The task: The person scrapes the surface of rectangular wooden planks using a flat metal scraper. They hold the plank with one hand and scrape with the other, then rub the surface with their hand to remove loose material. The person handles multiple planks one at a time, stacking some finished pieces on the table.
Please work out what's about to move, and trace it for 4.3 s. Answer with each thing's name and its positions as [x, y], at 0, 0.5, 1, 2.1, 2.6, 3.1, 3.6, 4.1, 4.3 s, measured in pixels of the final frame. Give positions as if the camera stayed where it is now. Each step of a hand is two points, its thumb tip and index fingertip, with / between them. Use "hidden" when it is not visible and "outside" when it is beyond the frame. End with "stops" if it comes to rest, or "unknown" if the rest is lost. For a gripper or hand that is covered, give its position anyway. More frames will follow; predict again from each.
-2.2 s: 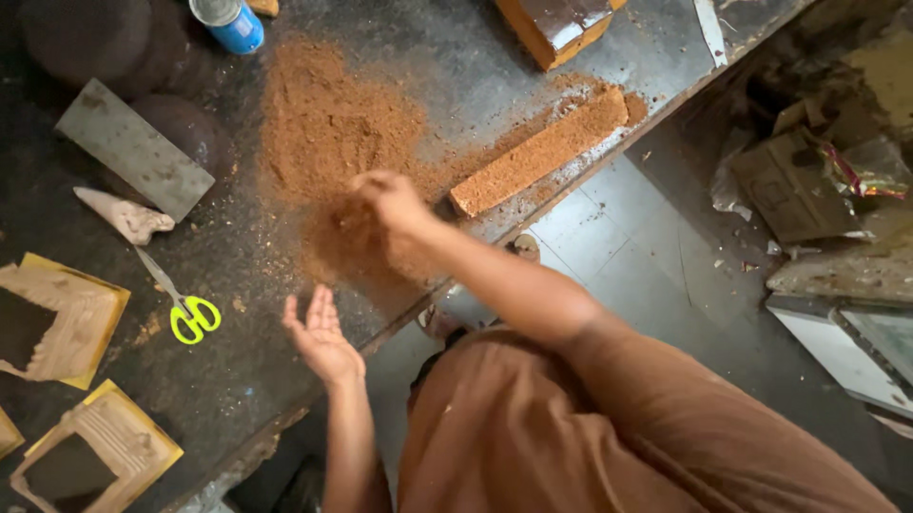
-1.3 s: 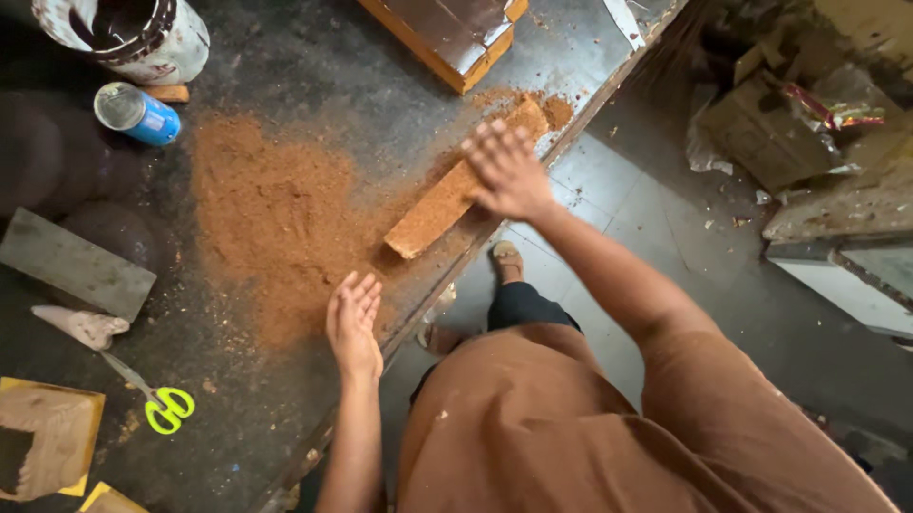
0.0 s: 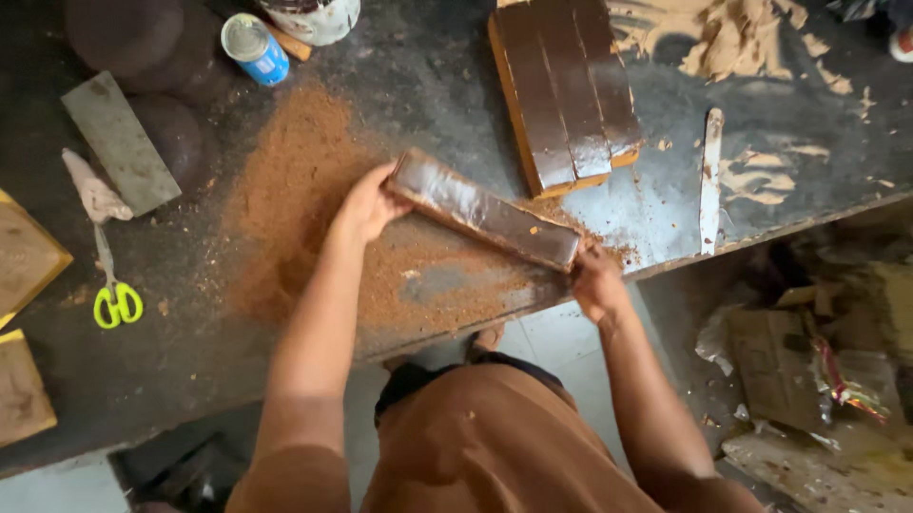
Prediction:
long chocolate-topped cake bar: [484, 212] [486, 101] [490, 68] stops
long chocolate-topped cake bar: [531, 100] [531, 100] [531, 100] [531, 100] [531, 100] [554, 88] [568, 125] [601, 234] [601, 229]
left hand: [395, 164]/[411, 166] [480, 187]/[436, 138] [507, 188]/[455, 133] [291, 237]/[293, 206] [476, 217]/[443, 183] [515, 152]/[457, 107] [529, 239]/[502, 202] [536, 254]/[504, 196] [538, 261]/[509, 205]
right hand: [579, 248]/[571, 240] [512, 198]/[517, 195] [561, 240]/[583, 220] [421, 250]/[451, 229] [543, 193]/[586, 173] [542, 184]/[606, 160] [561, 223]/[611, 191] [686, 267]/[725, 231] [686, 240]/[710, 202]

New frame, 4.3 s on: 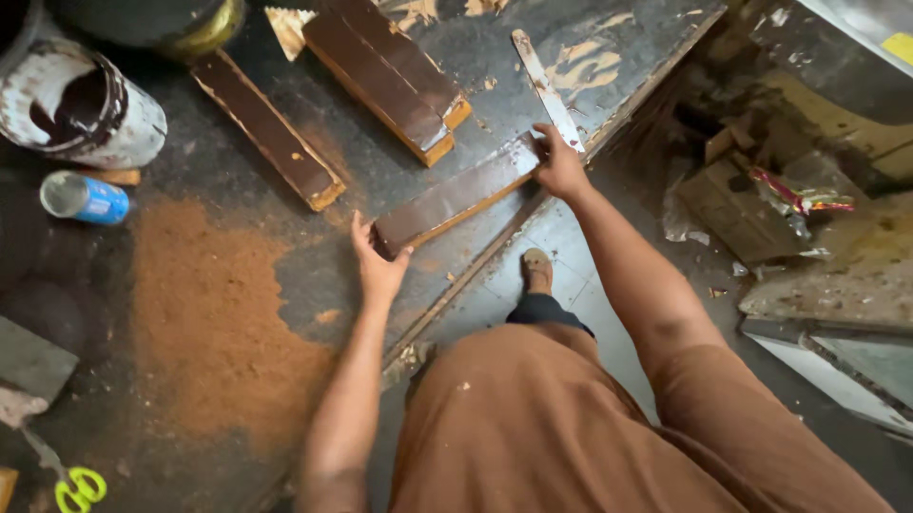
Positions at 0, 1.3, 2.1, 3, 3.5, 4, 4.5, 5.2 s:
long chocolate-topped cake bar: [459, 195] [407, 206] [424, 186] [402, 176] [404, 197] [438, 190] stops
flat metal palette knife: [546, 90] [532, 71] [560, 78] [618, 97] [548, 143] [550, 171] [524, 96] [436, 209]
left hand: [412, 252]/[356, 215] [449, 287]/[419, 274] [468, 200]/[439, 178] [445, 203]/[415, 173] [446, 227]/[409, 207] [406, 260]/[355, 255] [397, 253]/[380, 257] [403, 258]/[387, 265]
right hand: [536, 170]/[537, 128] [563, 121]/[557, 90] [602, 94]/[586, 88] [644, 135]/[644, 122] [591, 171]/[576, 162] [577, 213]/[578, 191] [565, 134]/[563, 116] [486, 230]/[475, 214]

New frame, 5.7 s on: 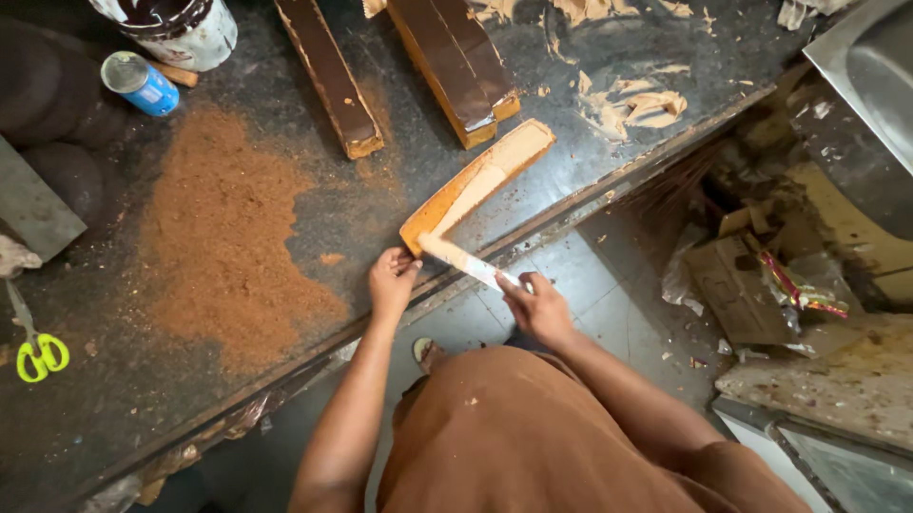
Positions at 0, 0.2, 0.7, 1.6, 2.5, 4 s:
flat metal palette knife: [468, 264] [534, 183] [405, 246] [416, 257] [570, 147] [608, 90]
left hand: [418, 261]/[409, 250] [413, 266]/[406, 254] [402, 280]/[399, 263] [385, 306]/[367, 291] [392, 281]/[372, 270] [258, 290]/[245, 276]
right hand: [514, 294]/[505, 273] [565, 226]/[562, 207] [456, 278]/[444, 256] [466, 290]/[457, 267] [595, 198]/[588, 174] [327, 198]/[318, 213]

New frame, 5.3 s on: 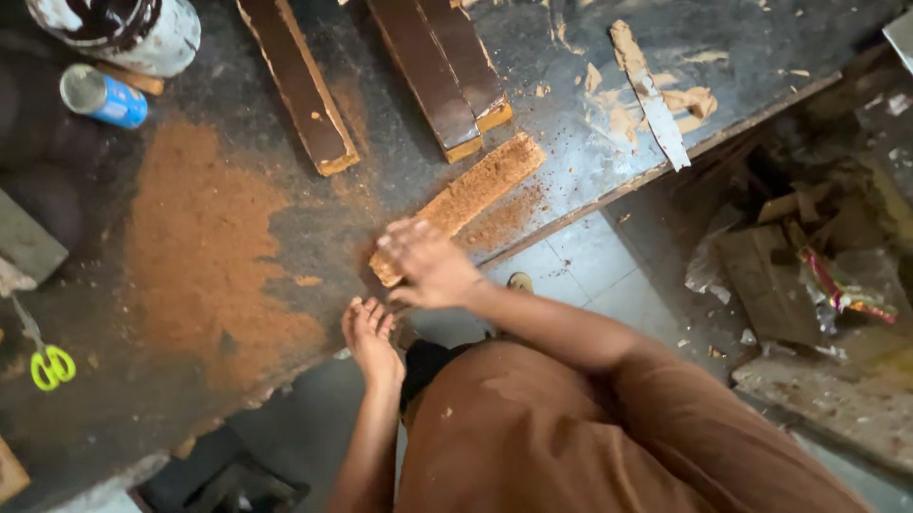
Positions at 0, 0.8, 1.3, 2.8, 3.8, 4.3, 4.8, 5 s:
long chocolate-topped cake bar: [459, 205] [440, 210] [440, 195] [419, 217] [441, 223] [447, 220] [466, 209] [466, 209]
flat metal palette knife: [649, 95] [649, 95] [649, 95] [667, 113] [654, 223] [651, 208] [584, 220] [612, 198]
left hand: [357, 309]/[357, 299] [386, 263]/[367, 261] [352, 224]/[326, 185] [485, 225]/[451, 198] [559, 215]/[526, 183] [489, 219]/[453, 196] [360, 238]/[334, 229] [355, 250]/[346, 234]
right hand: [392, 294]/[390, 237] [501, 166]/[504, 159] [539, 136]/[540, 112] [658, 185]/[673, 143] [661, 273]/[655, 253] [671, 242]/[656, 231] [611, 270]/[605, 242] [622, 246]/[625, 220]

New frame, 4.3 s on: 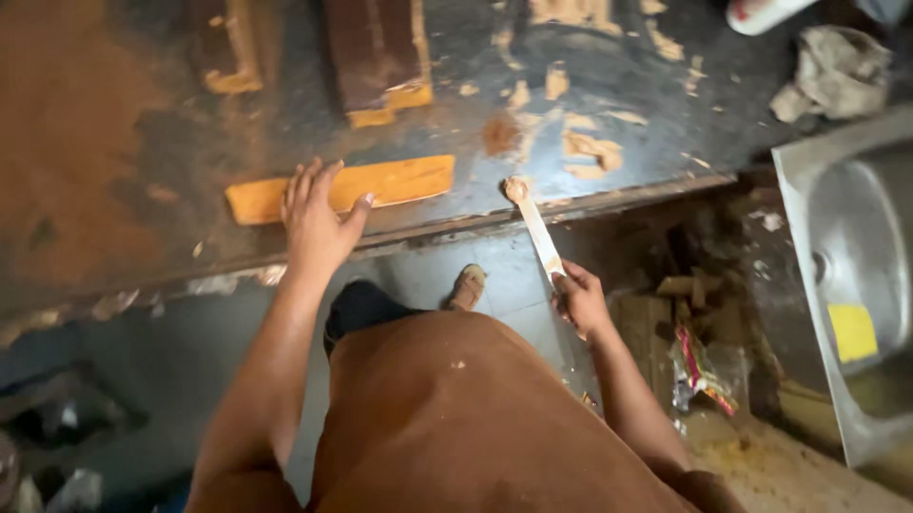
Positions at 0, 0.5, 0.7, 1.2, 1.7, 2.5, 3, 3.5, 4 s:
long chocolate-topped cake bar: [342, 190] [362, 186] stops
flat metal palette knife: [538, 235] [464, 223] [504, 210] [397, 222] [279, 229] [258, 241] [300, 258] [355, 233] [260, 248]
left hand: [368, 198]/[337, 164] [240, 180]/[219, 163] [230, 191]/[232, 173] [229, 226]/[247, 207] [215, 222]/[236, 206] [185, 194]/[210, 188] [150, 183]/[180, 177] [191, 197]/[223, 188] [130, 177]/[176, 166]
right hand: [556, 274]/[549, 260] [479, 283]/[479, 254] [500, 263]/[509, 239] [404, 282]/[413, 255] [303, 293]/[305, 265] [287, 301]/[281, 270] [338, 311]/[332, 284] [363, 305]/[374, 276] [291, 313]/[287, 275]

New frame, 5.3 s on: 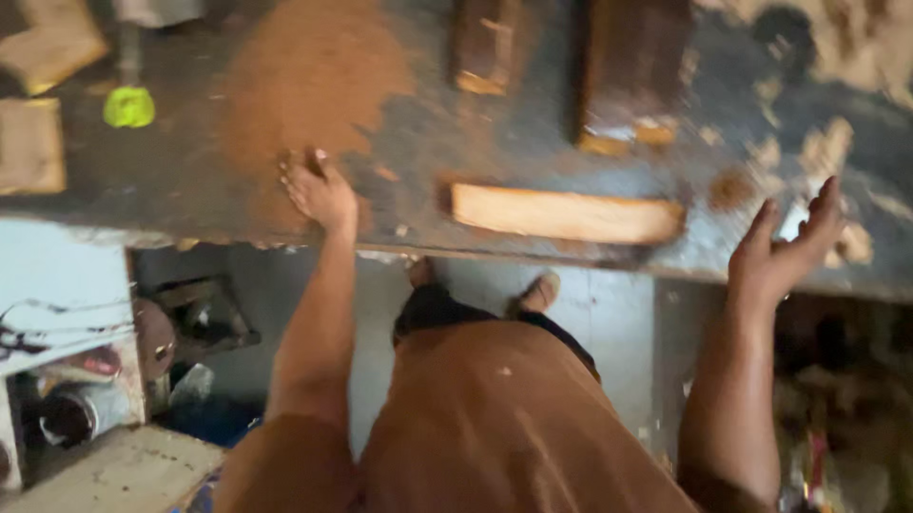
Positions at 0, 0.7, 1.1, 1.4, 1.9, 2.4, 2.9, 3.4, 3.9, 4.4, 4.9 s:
long chocolate-topped cake bar: [566, 214] [566, 214] [566, 214] [566, 214] [618, 189] [578, 192] [582, 171] [588, 175] [460, 153] [518, 126] [537, 23]
left hand: [320, 152]/[287, 153] [242, 225]/[252, 201] [309, 185]/[313, 161] [390, 169]/[393, 142] [406, 177]/[414, 149] [481, 185]/[457, 160] [497, 132]/[488, 151] [484, 147]/[503, 150] [368, 191]/[389, 188] [428, 194]/[447, 191] [501, 129]/[509, 126]
right hand: [762, 212]/[799, 190] [275, 102]/[270, 74] [460, 130]/[442, 135] [685, 189]/[669, 171] [512, 211]/[547, 166] [719, 192]/[752, 171] [714, 145]/[704, 166] [713, 174]/[698, 172] [574, 114]/[562, 122] [561, 97]/[536, 85] outside

